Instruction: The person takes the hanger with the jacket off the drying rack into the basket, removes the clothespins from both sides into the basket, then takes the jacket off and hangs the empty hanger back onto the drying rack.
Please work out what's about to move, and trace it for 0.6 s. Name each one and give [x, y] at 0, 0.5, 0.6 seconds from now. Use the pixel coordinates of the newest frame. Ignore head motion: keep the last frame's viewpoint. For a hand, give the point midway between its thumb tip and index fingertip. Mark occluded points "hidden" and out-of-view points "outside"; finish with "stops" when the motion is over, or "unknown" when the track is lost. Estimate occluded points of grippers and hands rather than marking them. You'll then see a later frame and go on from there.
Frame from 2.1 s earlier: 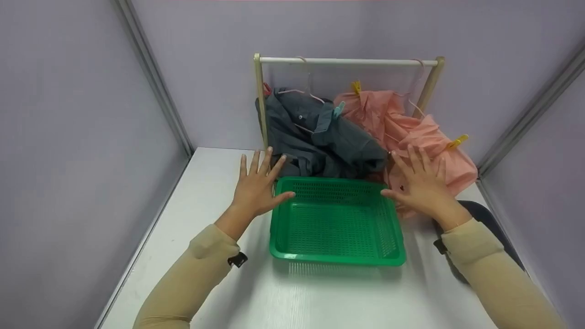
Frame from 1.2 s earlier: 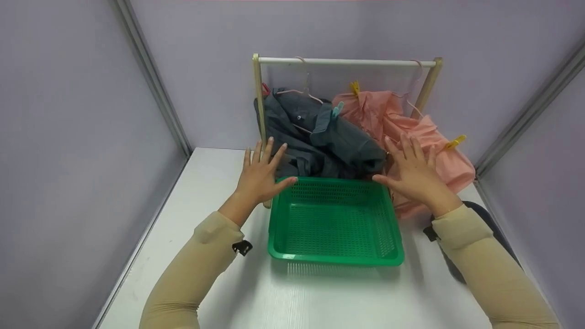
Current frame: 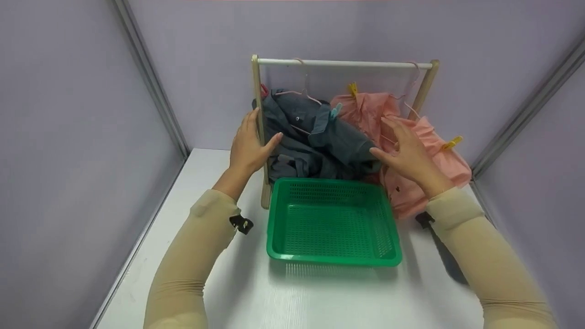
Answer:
left hand: [268, 121] [264, 111] [262, 109]

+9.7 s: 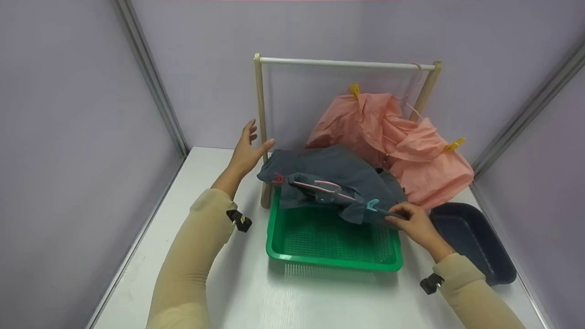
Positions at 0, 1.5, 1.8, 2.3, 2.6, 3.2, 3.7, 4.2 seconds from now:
left hand: [262, 130] [272, 172] [275, 181] [279, 186] [280, 185] [275, 187] [273, 189] [271, 190]

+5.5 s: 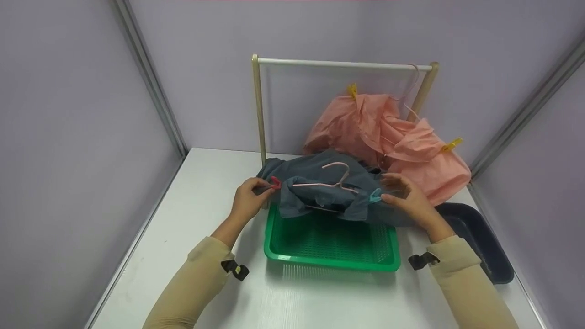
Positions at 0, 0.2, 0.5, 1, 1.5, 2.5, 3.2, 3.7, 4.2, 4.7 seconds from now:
light blue clothespin: [376, 196] [375, 196] [375, 195] [375, 194] [376, 193] [378, 194] [391, 185] [411, 184] [445, 183] [467, 187]
right hand: [383, 187] [379, 187] [376, 188] [377, 195] [377, 192] [383, 191] [398, 183] [418, 182] [450, 183] [470, 186]

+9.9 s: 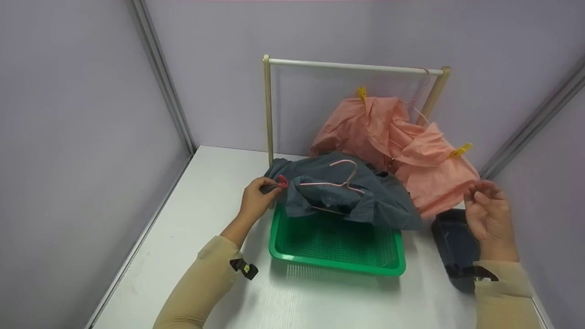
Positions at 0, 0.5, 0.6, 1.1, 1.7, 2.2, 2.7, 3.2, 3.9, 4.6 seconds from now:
dark gray jacket: [341, 189] [341, 188] [341, 188] [340, 188] [340, 188] [337, 190] [340, 202] [356, 188] [353, 188] [351, 189]
pink wire hanger: [346, 186] [346, 184] [346, 185] [345, 183] [344, 183] [341, 183] [351, 159] [346, 184] stops
right hand: [476, 189] [449, 177] [443, 175] [405, 165] [367, 157] [332, 163] [303, 174] [289, 171] [284, 174] [280, 176]

